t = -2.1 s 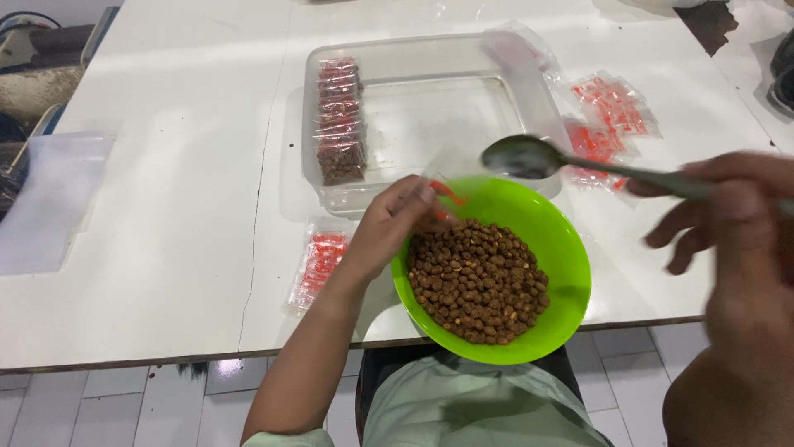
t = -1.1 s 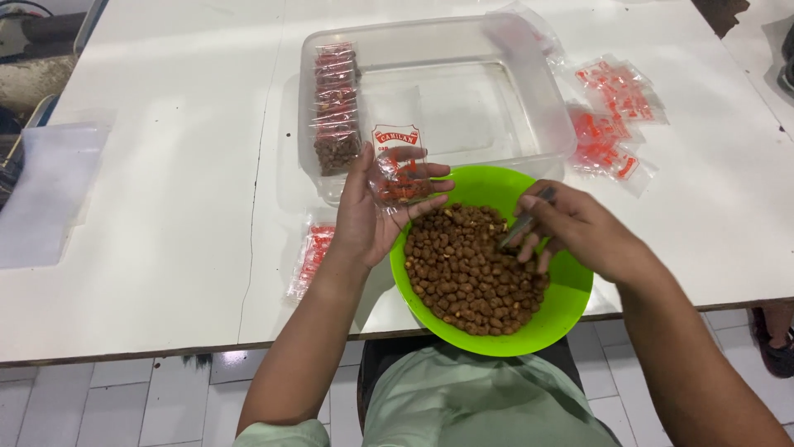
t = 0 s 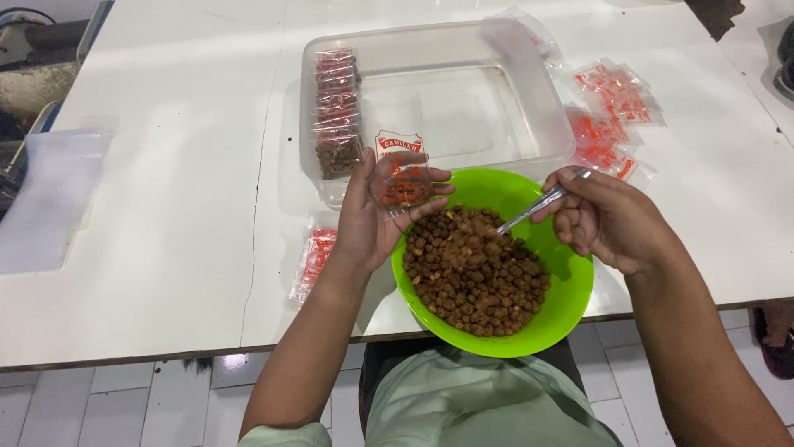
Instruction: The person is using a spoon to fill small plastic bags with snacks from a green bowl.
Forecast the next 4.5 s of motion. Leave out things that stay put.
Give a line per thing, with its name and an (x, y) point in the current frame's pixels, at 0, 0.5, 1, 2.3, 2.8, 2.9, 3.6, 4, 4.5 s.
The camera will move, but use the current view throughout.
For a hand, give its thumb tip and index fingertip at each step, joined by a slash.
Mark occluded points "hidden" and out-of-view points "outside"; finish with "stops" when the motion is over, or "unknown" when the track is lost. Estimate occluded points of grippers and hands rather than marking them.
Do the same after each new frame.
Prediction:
metal spoon: (521, 217) (542, 224) (571, 197) (557, 110) (591, 179) (607, 175) (526, 230) (494, 226) (504, 224)
small clear plastic bag with red label: (401, 161) (404, 164) (422, 173) (441, 187) (416, 173) (413, 171) stops
left hand: (371, 150)/(424, 162) (374, 152)/(424, 166) (398, 165)/(440, 176) (438, 195)/(450, 187) (405, 169)/(432, 174) (403, 167)/(430, 173) (406, 164)/(435, 171) (398, 166)/(430, 167) (400, 164)/(430, 172)
right hand: (566, 176)/(548, 190) (596, 180)/(579, 195) (638, 154)/(622, 170) (641, 44)/(629, 71) (672, 156)/(651, 164) (673, 159)/(656, 164) (539, 201)/(526, 217) (520, 187)/(504, 207) (543, 180)/(529, 196)

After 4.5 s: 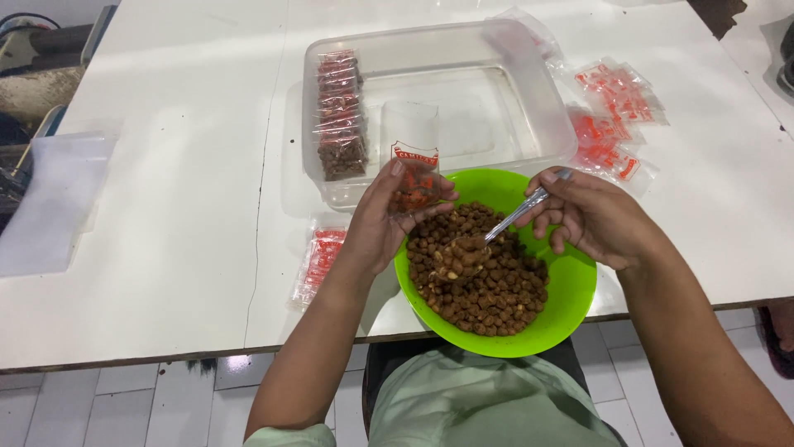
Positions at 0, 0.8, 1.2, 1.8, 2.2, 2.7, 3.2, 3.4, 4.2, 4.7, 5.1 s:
metal spoon: (506, 223) (543, 216) (540, 216) (557, 201) (642, 122) (575, 125) (639, 87) (598, 171) (470, 268) (549, 237) (580, 190)
small clear plastic bag with red label: (413, 165) (414, 167) (413, 168) (421, 171) (453, 185) (452, 183) (413, 172) (397, 163) (377, 146) (393, 148) (393, 150)
left hand: (401, 164)/(432, 172) (401, 164)/(432, 172) (401, 165)/(432, 173) (408, 170)/(437, 173) (442, 200)/(454, 186) (442, 198)/(454, 188) (389, 161)/(434, 173) (372, 152)/(422, 161) (405, 172)/(405, 152) (418, 179)/(419, 160) (419, 177)/(419, 160)
right hand: (545, 179)/(531, 195) (590, 171)/(572, 192) (589, 168)/(576, 194) (616, 149)/(599, 174) (760, 54)/(733, 86) (664, 75)/(642, 99) outside/(747, 77) (679, 136)/(660, 151) (496, 295)/(476, 281) (581, 238)/(555, 241) (634, 184)/(618, 190)

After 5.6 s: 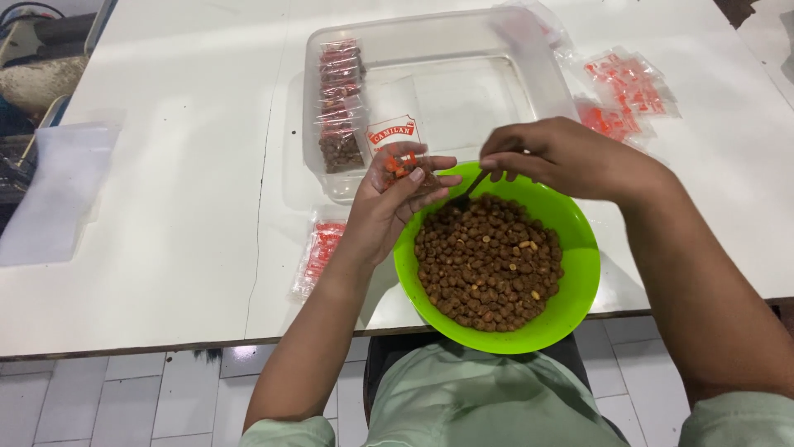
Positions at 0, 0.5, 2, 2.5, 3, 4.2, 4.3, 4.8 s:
metal spoon: (478, 181) (468, 212) (548, 213) (601, 177) (610, 85) (532, 195) (537, 187) (515, 217)
small clear plastic bag with red label: (395, 140) (394, 139) (399, 142) (422, 167) (454, 189) (451, 173) stops
left hand: (422, 172)/(421, 153) (417, 170)/(420, 148) (423, 173)/(425, 155) (443, 192)/(443, 163) (460, 216)/(467, 188) (459, 207)/(459, 178) (459, 208)/(459, 181) (457, 204)/(459, 168)
right hand: (487, 162)/(482, 174) (455, 196)/(460, 219) (588, 160)/(577, 183) (658, 130)/(653, 139) (701, 5)/(699, 31) (549, 183)/(539, 188) (546, 164)/(544, 180) (505, 202)/(496, 216)

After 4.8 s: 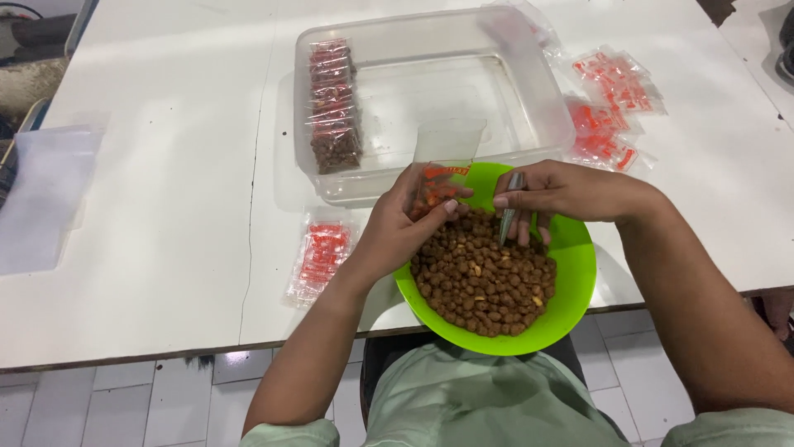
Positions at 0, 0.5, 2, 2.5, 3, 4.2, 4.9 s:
metal spoon: (509, 215) (501, 222) (539, 210) (546, 188) (637, 136) (623, 157) (558, 225)
small clear plastic bag with red label: (444, 169) (437, 166) (433, 158) (443, 170) (467, 191) (464, 198) (449, 161)
left hand: (452, 203)/(454, 167) (447, 198)/(446, 166) (441, 187)/(435, 164) (460, 196)/(443, 167) (448, 226)/(460, 184) (456, 184)/(468, 192) (463, 188)/(450, 155)
right hand: (499, 200)/(490, 214) (504, 183)/(497, 202) (598, 169)/(577, 186) (614, 145)/(596, 158) (742, 74)/(727, 105) (707, 165)/(674, 151) (551, 192)/(553, 218)

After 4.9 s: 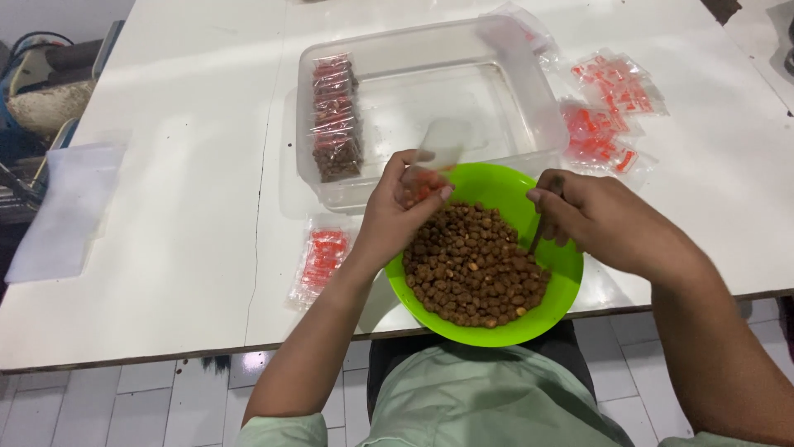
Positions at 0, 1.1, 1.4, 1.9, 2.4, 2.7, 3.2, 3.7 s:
metal spoon: (541, 227) (506, 227) (525, 217) (546, 205) (567, 193) (578, 193) (589, 187) (620, 152)
small clear plastic bag with red label: (434, 169) (377, 162) (401, 164) (414, 167) (417, 169) (419, 171) (420, 174) (433, 195)
left hand: (448, 194)/(435, 163) (400, 180)/(391, 154) (422, 206)/(397, 161) (419, 198)/(414, 181) (419, 196)/(429, 172) (420, 197)/(430, 174) (421, 200)/(430, 180) (440, 225)/(437, 190)
right hand: (532, 195)/(537, 221) (537, 181)/(529, 202) (570, 170)/(562, 195) (599, 162)/(585, 185) (618, 150)/(610, 179) (636, 152)/(626, 177) (653, 149)/(644, 173) (727, 89)/(709, 126)

